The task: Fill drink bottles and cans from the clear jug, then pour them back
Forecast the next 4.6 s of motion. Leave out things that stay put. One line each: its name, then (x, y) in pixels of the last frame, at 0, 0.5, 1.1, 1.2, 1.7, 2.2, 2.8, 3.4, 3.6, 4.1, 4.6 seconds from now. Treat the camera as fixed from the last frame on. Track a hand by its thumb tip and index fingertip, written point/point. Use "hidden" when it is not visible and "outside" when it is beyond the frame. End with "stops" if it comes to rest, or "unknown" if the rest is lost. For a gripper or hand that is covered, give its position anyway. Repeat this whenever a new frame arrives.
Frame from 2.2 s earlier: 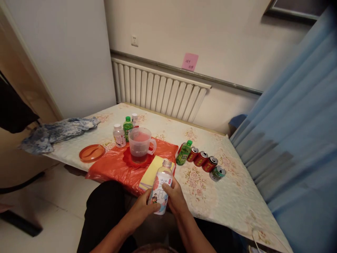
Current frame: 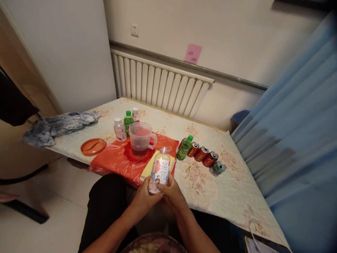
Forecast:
clear tea bottle with pink and blue label: (160, 172) (160, 173) (163, 177) (164, 179) (163, 181) (162, 184) (160, 186) (152, 188) (152, 189) (144, 187) (137, 186)
left hand: (162, 192)/(157, 178) (161, 193)/(158, 179) (163, 199)/(161, 181) (165, 201)/(162, 183) (164, 194)/(161, 182) (163, 199)/(161, 184) (160, 197)/(160, 185) (153, 199)/(153, 183) (152, 200)/(153, 185) (144, 197)/(145, 181) (135, 196)/(138, 181)
right hand: (157, 186)/(160, 170) (158, 185)/(160, 170) (163, 181)/(164, 171) (165, 180)/(166, 171) (163, 182)/(165, 167) (164, 183)/(165, 168) (161, 186)/(163, 169) (152, 187)/(155, 169) (151, 188)/(153, 170) (162, 150)/(161, 149) (152, 132)/(150, 141)

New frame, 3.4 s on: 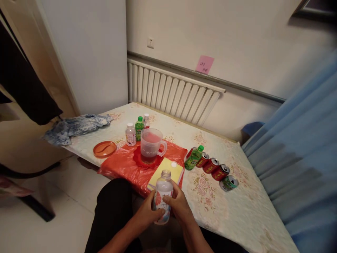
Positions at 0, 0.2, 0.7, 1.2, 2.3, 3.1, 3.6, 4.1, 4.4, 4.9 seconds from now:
clear tea bottle with pink and blue label: (163, 198) (162, 199) (154, 196) (146, 195) (150, 185) (162, 186) (166, 190) (167, 192) stops
clear plastic measuring jug: (151, 145) (151, 145) (151, 145) (149, 144) hidden (205, 187) (207, 188) stops
left hand: (163, 210)/(163, 193) (162, 211)/(162, 194) (153, 208)/(154, 190) (144, 205)/(148, 188) (150, 198)/(148, 180) (158, 200)/(157, 182) (159, 203)/(159, 183) (161, 204)/(162, 185) stops
right hand: (164, 198)/(166, 178) (163, 199)/(164, 179) (174, 158)/(172, 157) (163, 139)/(161, 147) unknown

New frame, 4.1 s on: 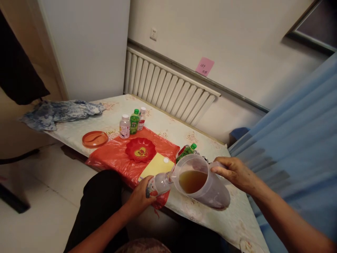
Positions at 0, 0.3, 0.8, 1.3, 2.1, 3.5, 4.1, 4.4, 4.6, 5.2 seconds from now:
clear tea bottle with pink and blue label: (159, 185) (159, 186) (158, 186) (158, 186) (158, 188) (159, 188) (158, 188) (157, 187) (155, 185) (145, 185)
clear plastic measuring jug: (201, 182) (200, 182) (199, 182) (199, 182) (199, 182) (198, 180) (197, 179) (192, 181) (192, 178) (156, 137)
left hand: (152, 196)/(154, 178) (152, 198)/(154, 179) (152, 198)/(154, 179) (152, 198)/(154, 179) (152, 199)/(155, 180) (152, 199)/(154, 181) (153, 198)/(154, 180) (152, 198)/(153, 180) (150, 198)/(150, 179) (142, 195)/(143, 178)
right hand: (210, 167)/(216, 175) (208, 167)/(216, 175) (206, 168)/(214, 175) (205, 167)/(213, 174) (205, 169)/(215, 175) (203, 169)/(212, 174) (203, 169)/(213, 174) (206, 170)/(213, 177) (211, 165)/(212, 174) (177, 132)/(178, 139)

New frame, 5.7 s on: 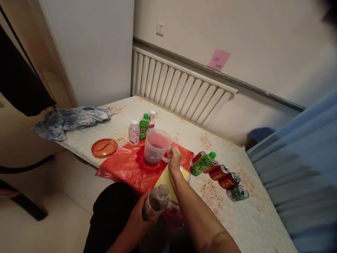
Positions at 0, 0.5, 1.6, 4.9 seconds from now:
clear tea bottle with pink and blue label: (156, 202) (160, 201) (175, 200) outside
left hand: (156, 214)/(154, 193) (160, 215)/(157, 194) (174, 217)/(172, 194) unknown

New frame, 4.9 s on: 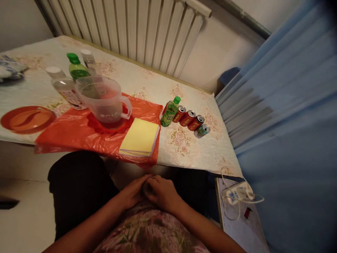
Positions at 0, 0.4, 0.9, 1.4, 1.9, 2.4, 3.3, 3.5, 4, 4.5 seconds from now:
clear tea bottle with pink and blue label: (149, 188) (161, 176) (156, 153) (162, 168) (163, 171) (163, 172) (172, 163) (178, 149) (184, 123) (179, 121)
white bottle cap: hidden (179, 175) (184, 158) (183, 161) (180, 171) (181, 173) (187, 153) (197, 138) (193, 113) (186, 111)
right hand: (148, 194)/(147, 183) (165, 176)/(163, 164) (183, 151)/(183, 147) (176, 164)/(173, 150) (173, 172)/(165, 157) (179, 171)/(171, 161) (170, 172)/(174, 156) (180, 153)/(184, 141) (183, 122)/(190, 116) (174, 126)/(180, 121)

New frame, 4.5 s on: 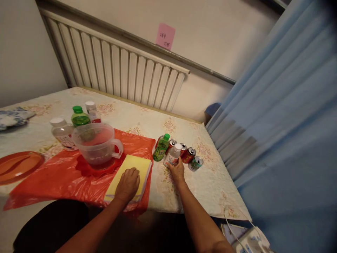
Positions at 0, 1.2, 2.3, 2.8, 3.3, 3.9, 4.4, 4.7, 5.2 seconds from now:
clear bottle with white leaf-print label: (65, 135) (65, 135) hidden (34, 143) (76, 189) (126, 215) (129, 224) (124, 228) (103, 226)
white bottle cap: (57, 122) (57, 122) hidden (11, 126) (55, 168) (130, 197) (136, 205) (137, 190) (131, 169)
left hand: (138, 176)/(140, 174) (134, 181)/(138, 179) unknown
right hand: (168, 163)/(174, 156) (168, 181)/(172, 172) (164, 184)/(165, 177) (164, 184)/(165, 178) (168, 184)/(168, 178) (128, 190)/(130, 184) (134, 198)/(134, 194) (141, 184)/(138, 177) (135, 162)/(135, 166)

